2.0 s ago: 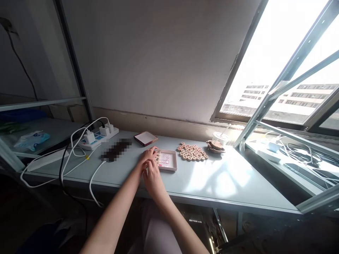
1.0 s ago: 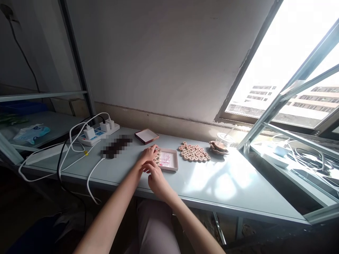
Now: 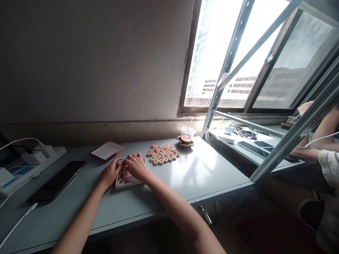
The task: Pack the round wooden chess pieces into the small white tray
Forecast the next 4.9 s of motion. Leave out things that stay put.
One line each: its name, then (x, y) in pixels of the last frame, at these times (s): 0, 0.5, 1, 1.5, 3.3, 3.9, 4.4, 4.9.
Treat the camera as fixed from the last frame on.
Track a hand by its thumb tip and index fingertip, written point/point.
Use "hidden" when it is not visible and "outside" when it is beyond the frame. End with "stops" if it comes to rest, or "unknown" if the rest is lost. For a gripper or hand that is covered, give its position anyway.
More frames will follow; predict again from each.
round wooden chess piece: (124, 166) (144, 154) (178, 159) (176, 157) (177, 152) stops
round wooden chess piece: hidden (123, 172) (123, 172) (123, 172) (123, 172) (125, 169) (181, 156) (179, 154)
right hand: (125, 166)/(126, 164) (143, 156)/(147, 153) (179, 161)/(180, 158) (179, 158)/(177, 157) (108, 191)/(104, 193) (129, 169)/(126, 163) (183, 158)/(180, 154) (133, 176)/(131, 173)

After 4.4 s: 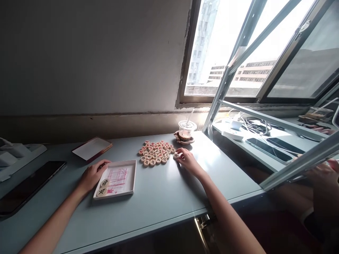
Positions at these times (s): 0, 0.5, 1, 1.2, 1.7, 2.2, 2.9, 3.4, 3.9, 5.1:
folded paper chessboard with red print: (118, 179) (118, 179) (118, 179) (118, 179) (118, 179) (118, 179) (118, 179) (118, 179) (113, 181) (168, 182)
round wooden chess piece: (104, 183) (104, 183) (107, 184) (111, 176) (172, 157) (172, 156) hidden hidden hidden hidden
round wooden chess piece: (101, 192) (101, 192) (101, 192) (101, 192) (101, 192) (101, 192) (165, 166) (164, 158) (162, 159) hidden
left hand: (108, 165)/(110, 166) (108, 165)/(109, 165) (109, 165)/(109, 165) (109, 165)/(110, 165) (110, 164)/(110, 165) (109, 164)/(111, 166) (109, 164)/(111, 166) (109, 164)/(110, 164) (110, 163)/(111, 164) (103, 157)/(102, 151)
right hand: (178, 158)/(176, 154) (114, 183)/(113, 178) (106, 188)/(108, 185) (113, 178)/(113, 174) (174, 159)/(174, 160) (136, 170)/(132, 169) (166, 167)/(164, 164) (164, 156)/(162, 157) (121, 179)/(122, 171) (175, 176)/(175, 165)

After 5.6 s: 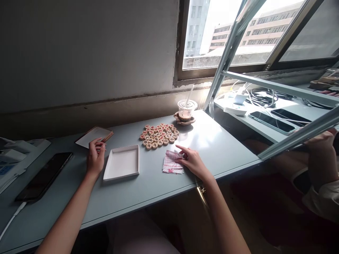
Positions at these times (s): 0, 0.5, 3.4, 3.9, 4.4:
folded paper chessboard with red print: (174, 162) (122, 155) (121, 172) (122, 168) (120, 167)
small white tray: (122, 163) (122, 163) (121, 171) (124, 166) (124, 164)
left hand: (104, 146)/(102, 139) (107, 146)/(107, 150) unknown
right hand: (178, 159)/(176, 146) (128, 150)/(124, 144) (128, 157)/(123, 157) (132, 154)/(129, 153) (131, 155)/(129, 152)

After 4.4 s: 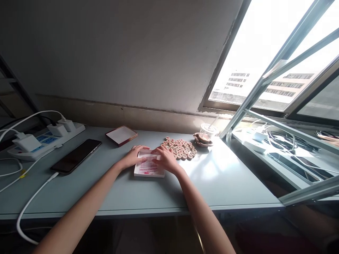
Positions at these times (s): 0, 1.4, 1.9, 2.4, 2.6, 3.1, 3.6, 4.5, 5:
folded paper chessboard with red print: (149, 166) (152, 173) stops
small white tray: (150, 164) (154, 172) stops
round wooden chess piece: hidden (167, 153) (153, 158) (150, 157) (147, 157) (145, 158) (145, 158) hidden hidden
round wooden chess piece: hidden hidden hidden hidden hidden hidden (170, 152) (152, 159) (150, 158)
left hand: (146, 159)/(149, 150) (144, 163)/(148, 152) (148, 160)/(150, 153) (148, 155)/(154, 156) (151, 159)/(154, 155) (149, 161)/(154, 157) (149, 160)/(154, 157) (154, 158)/(153, 157) (151, 159)/(152, 156)
right hand: (155, 159)/(153, 155) (166, 155)/(167, 152) (152, 162)/(153, 158) (149, 162)/(149, 158) (154, 158)/(153, 156) (165, 153)/(164, 151) (166, 151)/(166, 148) (154, 160)/(153, 160) (169, 152)/(167, 149)

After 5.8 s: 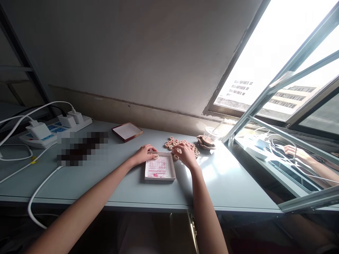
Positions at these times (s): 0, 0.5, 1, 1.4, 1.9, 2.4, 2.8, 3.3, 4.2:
round wooden chess piece: hidden hidden hidden hidden (177, 156) (175, 150) (163, 157) (163, 157) (165, 152)
right hand: (173, 150)/(173, 150) (174, 152)/(173, 153) (174, 154)/(174, 153) (178, 156)/(176, 155) (178, 155)/(176, 151) (175, 152)/(172, 149) (169, 153)/(167, 148) (166, 155)/(164, 151) (166, 153)/(162, 150)

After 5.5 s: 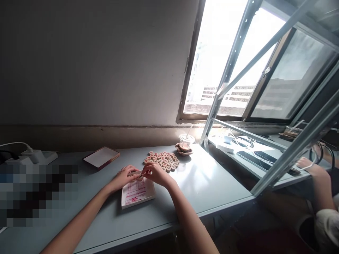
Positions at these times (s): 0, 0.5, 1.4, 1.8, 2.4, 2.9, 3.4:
round wooden chess piece: hidden (157, 175) (149, 174) (149, 175) (149, 174) (149, 174) hidden
round wooden chess piece: hidden hidden hidden hidden (165, 169) (166, 172) (141, 182)
left hand: (139, 176)/(140, 173) (145, 175)/(143, 174) (145, 174)/(143, 174) (144, 175)/(143, 174) (141, 166)/(142, 172) (137, 171)/(136, 173) (136, 170)/(136, 171)
right hand: (144, 175)/(143, 175) (156, 178)/(155, 174) (152, 175)/(152, 175) (152, 173)/(154, 178) (162, 173)/(161, 168) (164, 178)/(164, 173) (138, 189)/(139, 182)

